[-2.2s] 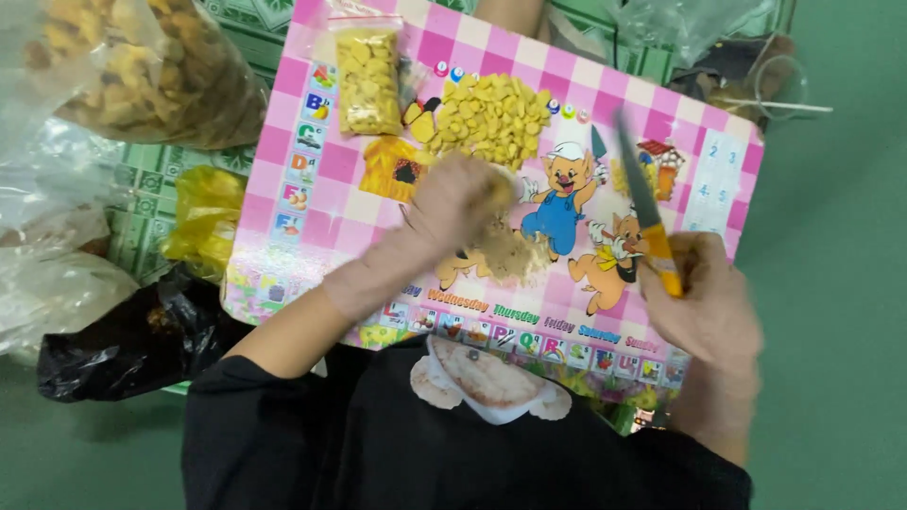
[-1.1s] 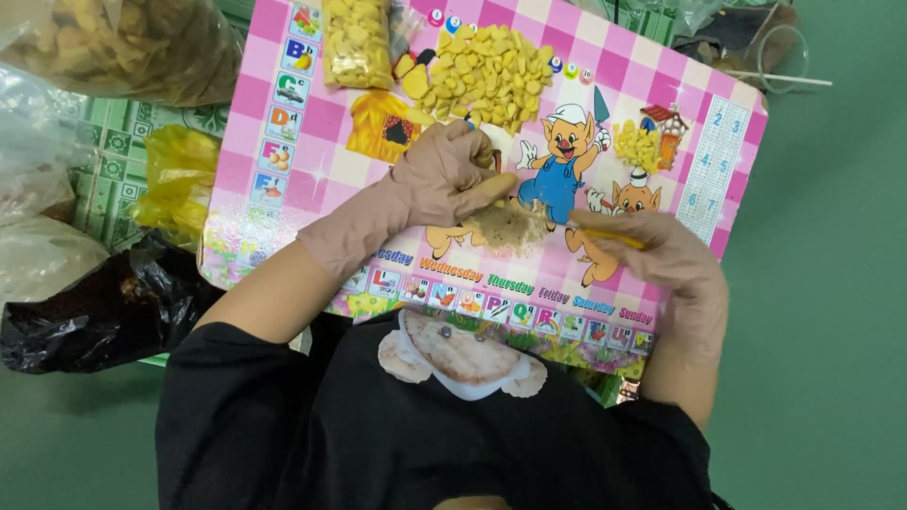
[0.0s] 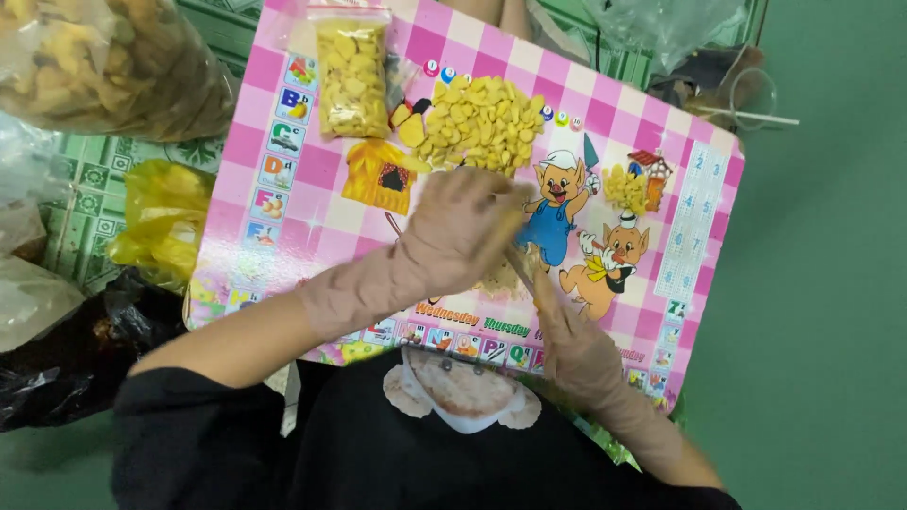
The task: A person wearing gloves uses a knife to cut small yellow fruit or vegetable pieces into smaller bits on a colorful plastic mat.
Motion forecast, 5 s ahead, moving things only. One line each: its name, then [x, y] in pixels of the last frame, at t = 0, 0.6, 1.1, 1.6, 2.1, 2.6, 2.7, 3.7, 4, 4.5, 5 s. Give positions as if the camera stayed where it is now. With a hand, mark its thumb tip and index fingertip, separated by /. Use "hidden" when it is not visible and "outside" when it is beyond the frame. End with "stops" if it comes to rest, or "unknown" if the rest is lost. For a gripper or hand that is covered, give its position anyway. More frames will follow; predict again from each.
knife with orange handle: [529, 279] [523, 279] [520, 273] [535, 280] [602, 308] [590, 308] [592, 310] [549, 305] [559, 301] [549, 264] [546, 262]
left hand: [521, 211]/[511, 207] [523, 188]/[541, 152] [507, 183]/[532, 160] [522, 247]/[507, 229] [497, 272]/[522, 219] [503, 248]/[507, 217] [502, 243]/[507, 218] [496, 279]/[508, 213] [498, 280]/[505, 220] [504, 284]/[517, 201] [499, 285]/[510, 196]
right hand: [543, 317]/[529, 277] [532, 328]/[536, 289] [536, 317]/[521, 273] [570, 325]/[538, 271] [638, 352]/[619, 314] [635, 352]/[607, 307] [633, 351]/[607, 306] [578, 347]/[561, 309] [583, 348]/[579, 316] [571, 291]/[567, 296] [572, 292]/[565, 278]

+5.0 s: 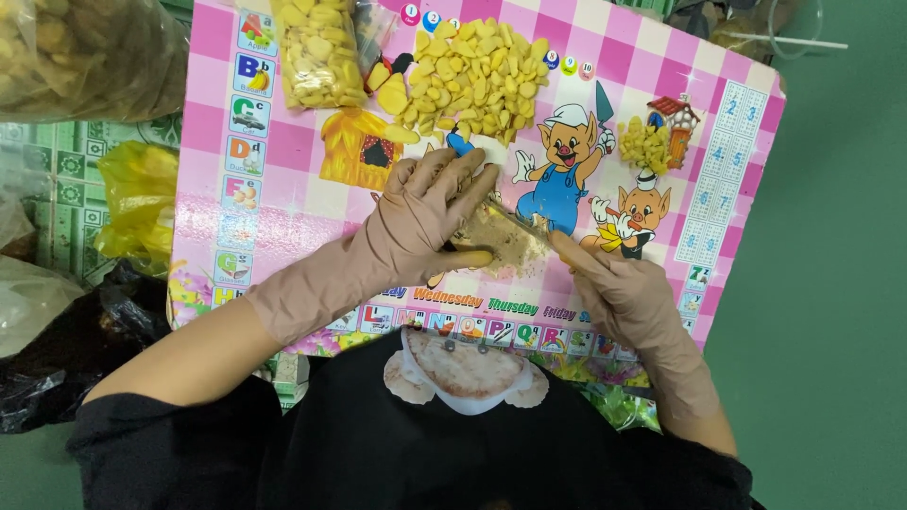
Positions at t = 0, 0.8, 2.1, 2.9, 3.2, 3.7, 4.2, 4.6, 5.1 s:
knife with orange handle: [547, 238] [549, 237] [545, 234] [788, 245] [774, 213] [746, 204] [738, 205] [745, 210] [747, 212]
left hand: [495, 267]/[501, 164] [498, 269]/[500, 167] [495, 256]/[493, 175] [493, 200]/[504, 190] [531, 204]/[532, 192] [621, 128]/[649, 132] [483, 114]/[532, 81] [471, 102]/[499, 80] [514, 61]/[517, 39]
right hand: [577, 271]/[569, 255] [579, 267]/[564, 241] [581, 268]/[556, 232] [780, 286]/[791, 244] [765, 237]/[777, 208] [738, 227]/[757, 186] [737, 230]/[752, 191] [738, 233]/[755, 191] [742, 235]/[761, 194]

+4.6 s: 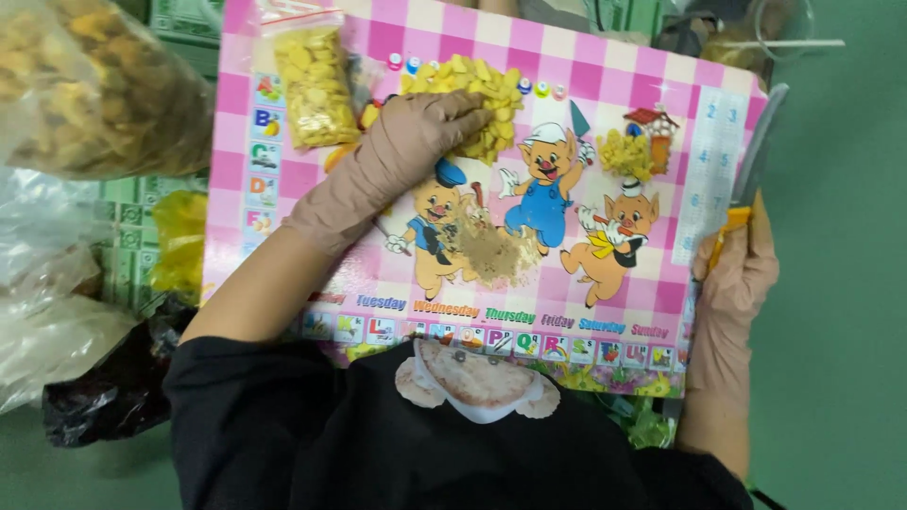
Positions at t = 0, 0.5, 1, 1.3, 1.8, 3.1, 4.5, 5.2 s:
knife with orange handle: [741, 203] [746, 204] [731, 218] [630, 236] [561, 251] [580, 257] [577, 271] [570, 246]
left hand: [460, 131]/[483, 109] [465, 94]/[471, 76] [512, 253]/[525, 217] [493, 251]/[511, 177] [486, 242]/[518, 196] [528, 238]/[536, 214] [513, 281]/[516, 196] [500, 274]/[503, 215]
right hand: [736, 226]/[750, 183] [743, 227]/[759, 186] [724, 242]/[744, 202] [644, 263]/[641, 224] [585, 270]/[572, 245] [623, 277]/[603, 257] [609, 276]/[595, 264] [597, 231]/[579, 224]

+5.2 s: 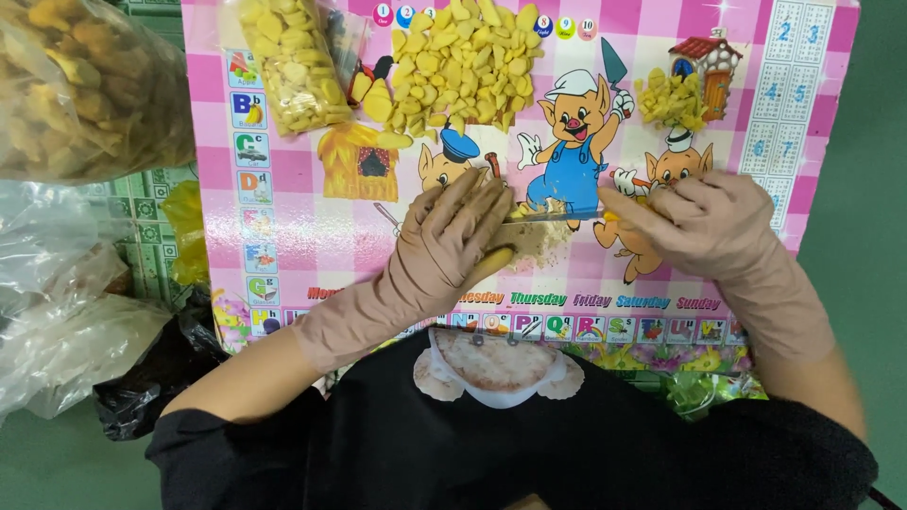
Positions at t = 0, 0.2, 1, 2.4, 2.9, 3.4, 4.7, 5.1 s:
knife with orange handle: [595, 213] [594, 209] [618, 247] [602, 252] [621, 220] [598, 229] [587, 220] [700, 228]
small yellow slice: [516, 213] [516, 209] [507, 228] [480, 246] [500, 217] [503, 223] hidden hidden
left hand: [512, 254]/[509, 187] [510, 251]/[510, 186] [510, 238]/[515, 214] [506, 260]/[503, 175] [503, 262]/[509, 192] [495, 242]/[505, 203] [513, 234]/[508, 205] [509, 229]/[507, 212]
right hand: [628, 193]/[604, 186] [631, 187]/[601, 187] [673, 245]/[663, 227] [656, 244]/[638, 231] [666, 218]/[647, 204] [643, 223]/[607, 208] [636, 242]/[601, 207] [778, 280]/[748, 225]

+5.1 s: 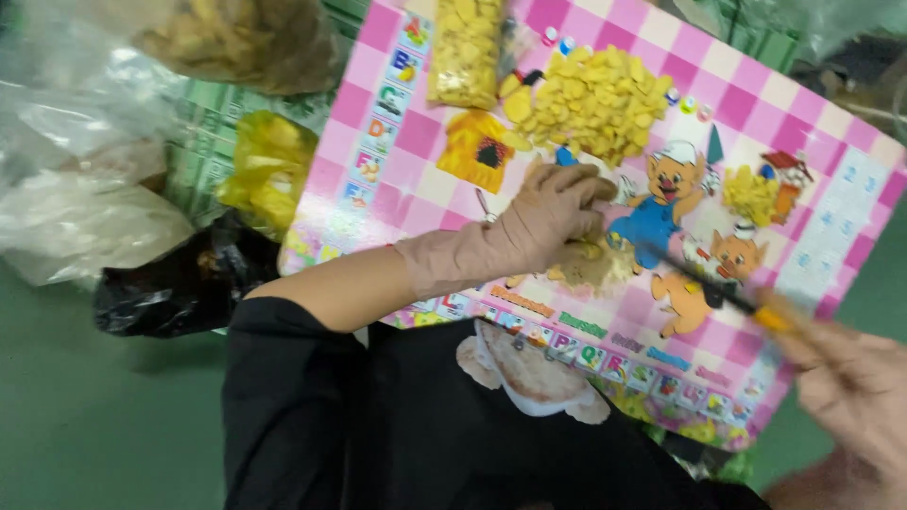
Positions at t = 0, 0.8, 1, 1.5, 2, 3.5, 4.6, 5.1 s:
knife with orange handle: [744, 305] [899, 263] [906, 263] [895, 256] [888, 255] [852, 267] [848, 261] [636, 287]
left hand: [588, 253]/[591, 237] [637, 225]/[648, 208] [746, 162]/[776, 148] [738, 177]/[751, 184] [709, 188]/[775, 179] [576, 251]/[577, 244] [572, 263]/[584, 243] [600, 226]/[636, 188]
right hand: [802, 365]/[788, 314] [894, 288]/[875, 281] [898, 291]/[896, 267] [892, 288]/[870, 271] [881, 287]/[859, 267] [849, 281]/[832, 278] [838, 274]/[827, 279] [658, 296]/[661, 285]

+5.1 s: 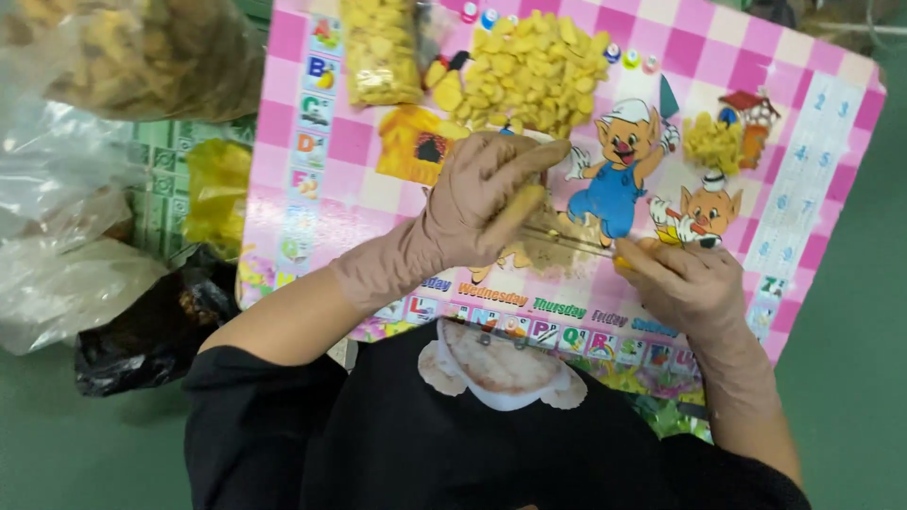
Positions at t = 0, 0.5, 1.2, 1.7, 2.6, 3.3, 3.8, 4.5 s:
knife with orange handle: [602, 251] [601, 245] [613, 246] [605, 250] [621, 247] [885, 187] [868, 185] [866, 179]
left hand: [535, 196]/[561, 150] [560, 198]/[577, 145] [557, 202]/[579, 153] [551, 207]/[581, 164] [560, 244]/[557, 227] [644, 195]/[662, 191] [744, 141]/[776, 139] [758, 141]/[777, 136]
right hand: [627, 256]/[625, 245] [627, 250]/[620, 238] [633, 245]/[626, 241] [623, 274]/[635, 251] [663, 268]/[656, 249] [860, 210]/[846, 206] [849, 210]/[832, 206] [847, 207]/[839, 199]

